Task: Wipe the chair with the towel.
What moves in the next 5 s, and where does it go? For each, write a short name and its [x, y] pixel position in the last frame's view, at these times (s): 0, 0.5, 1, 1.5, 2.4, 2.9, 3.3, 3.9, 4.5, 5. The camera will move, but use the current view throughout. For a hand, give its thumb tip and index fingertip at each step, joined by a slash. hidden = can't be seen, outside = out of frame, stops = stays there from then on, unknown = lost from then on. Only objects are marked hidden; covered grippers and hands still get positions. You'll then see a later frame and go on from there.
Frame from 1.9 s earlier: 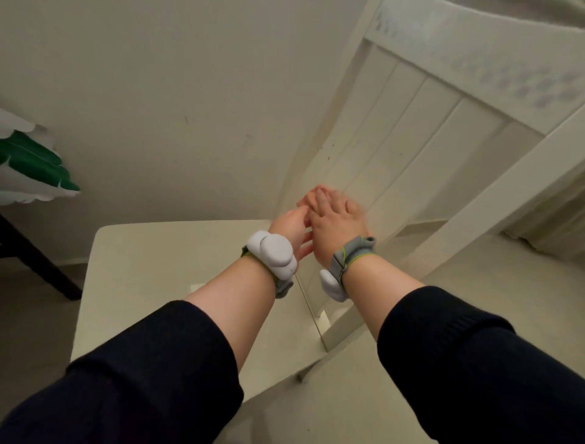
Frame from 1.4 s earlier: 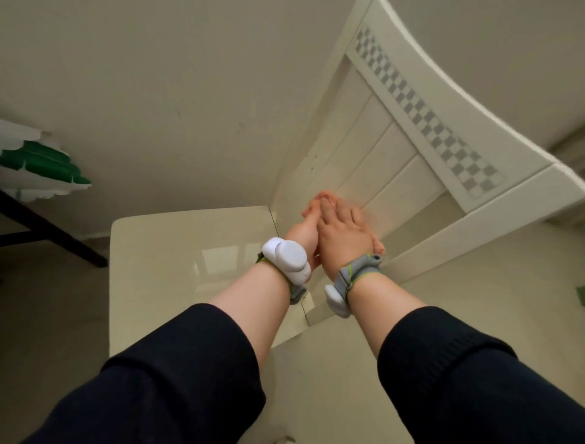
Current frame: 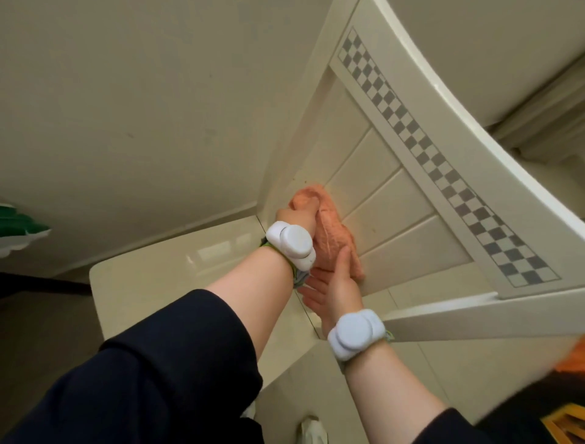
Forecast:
orange towel: [329, 231] [363, 178] [324, 220] [331, 203] [325, 187] [310, 195] [291, 216] [282, 146] [270, 172] [260, 195]
left hand: [317, 196]/[312, 214] [346, 140]/[337, 154] [311, 189]/[305, 203] [319, 172]/[314, 176] [312, 180]/[303, 165] [299, 185]/[298, 181] [283, 202]/[283, 199] [261, 152]/[256, 149] [260, 177]/[253, 174] unknown
right hand: [341, 248]/[306, 270] [372, 196]/[340, 206] [327, 234]/[305, 248] [337, 214]/[313, 227] [329, 209]/[304, 219] [311, 211]/[287, 219] [300, 226]/[275, 244] [273, 164]/[294, 139] [255, 184]/[296, 164] unknown

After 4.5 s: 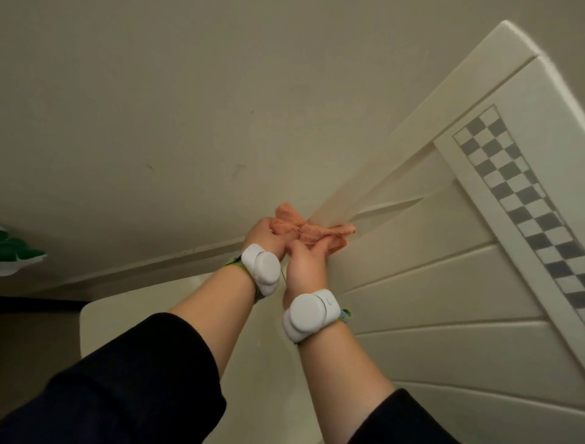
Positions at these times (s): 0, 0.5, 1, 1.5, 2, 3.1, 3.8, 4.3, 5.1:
orange towel: [309, 231] [288, 247] [274, 258] [278, 248] [282, 238] [182, 308] [109, 387] [97, 363] [147, 426]

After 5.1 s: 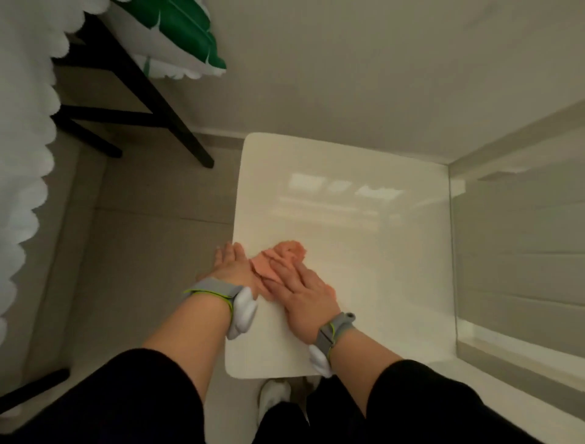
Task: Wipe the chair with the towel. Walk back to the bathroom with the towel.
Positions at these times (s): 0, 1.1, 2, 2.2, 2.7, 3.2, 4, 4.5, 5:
orange towel: [282, 265] [388, 310] [246, 378] [248, 416] hidden hidden hidden hidden hidden
left hand: [244, 276]/[234, 241] [242, 330]/[224, 299] [186, 377]/[173, 356] [182, 410]/[172, 374] unknown
right hand: [285, 300]/[268, 286] [388, 339]/[372, 297] [250, 409]/[227, 378] [247, 422]/[233, 393] unknown

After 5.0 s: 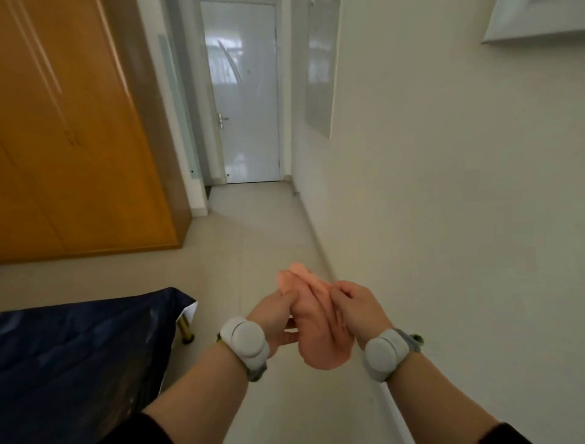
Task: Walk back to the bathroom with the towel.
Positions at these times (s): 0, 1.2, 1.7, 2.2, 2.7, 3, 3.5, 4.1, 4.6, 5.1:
orange towel: [316, 319] [279, 161] [260, 142] [262, 121] [236, 115] [234, 113] [231, 110] [206, 110] [186, 108] [158, 111]
left hand: [297, 287]/[307, 287] [271, 154]/[273, 155] [256, 130]/[260, 136] [259, 115]/[260, 115] [233, 110]/[233, 112] [227, 109]/[228, 109] [226, 109]/[226, 109] [199, 108]/[201, 108] [181, 109]/[177, 110] [154, 111]/[155, 112]
right hand: [329, 289]/[319, 292] [278, 148]/[276, 147] [256, 137]/[257, 133] [261, 116]/[259, 112] [235, 110]/[232, 107] [236, 110]/[233, 106] [233, 106]/[231, 103] [206, 105]/[205, 104] [185, 103]/[183, 101] [152, 105]/[152, 104]

